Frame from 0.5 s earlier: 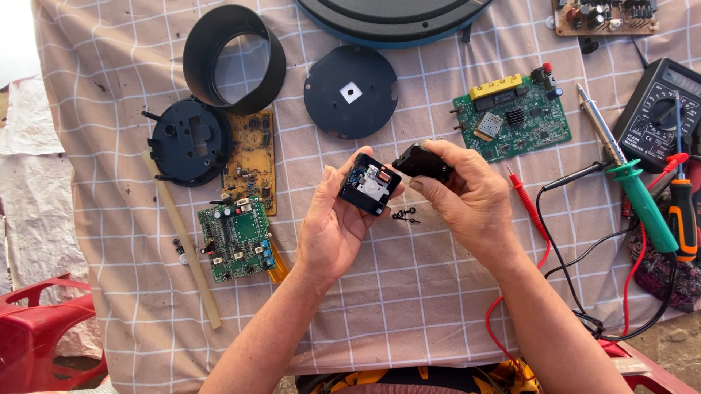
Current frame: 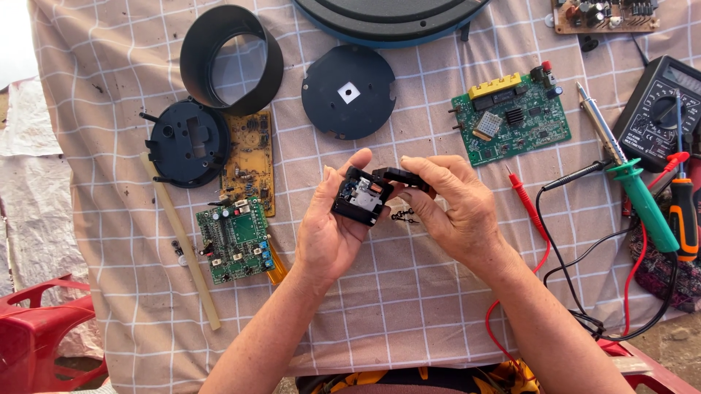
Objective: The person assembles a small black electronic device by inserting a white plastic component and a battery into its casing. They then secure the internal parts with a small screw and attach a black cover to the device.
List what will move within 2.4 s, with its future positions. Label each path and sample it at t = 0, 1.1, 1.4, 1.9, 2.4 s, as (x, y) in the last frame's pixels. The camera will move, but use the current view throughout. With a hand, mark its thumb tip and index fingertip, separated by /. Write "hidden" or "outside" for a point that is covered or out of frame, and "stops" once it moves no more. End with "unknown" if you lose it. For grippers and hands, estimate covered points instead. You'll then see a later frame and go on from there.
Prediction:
small black plastic cover: (405, 180) (392, 191) (377, 200) stops
left hand: (329, 172)/(366, 154) (327, 173)/(368, 158) (330, 177)/(374, 160) stops
right hand: (401, 191)/(405, 162) (389, 213)/(398, 172) (378, 224)/(387, 181) stops

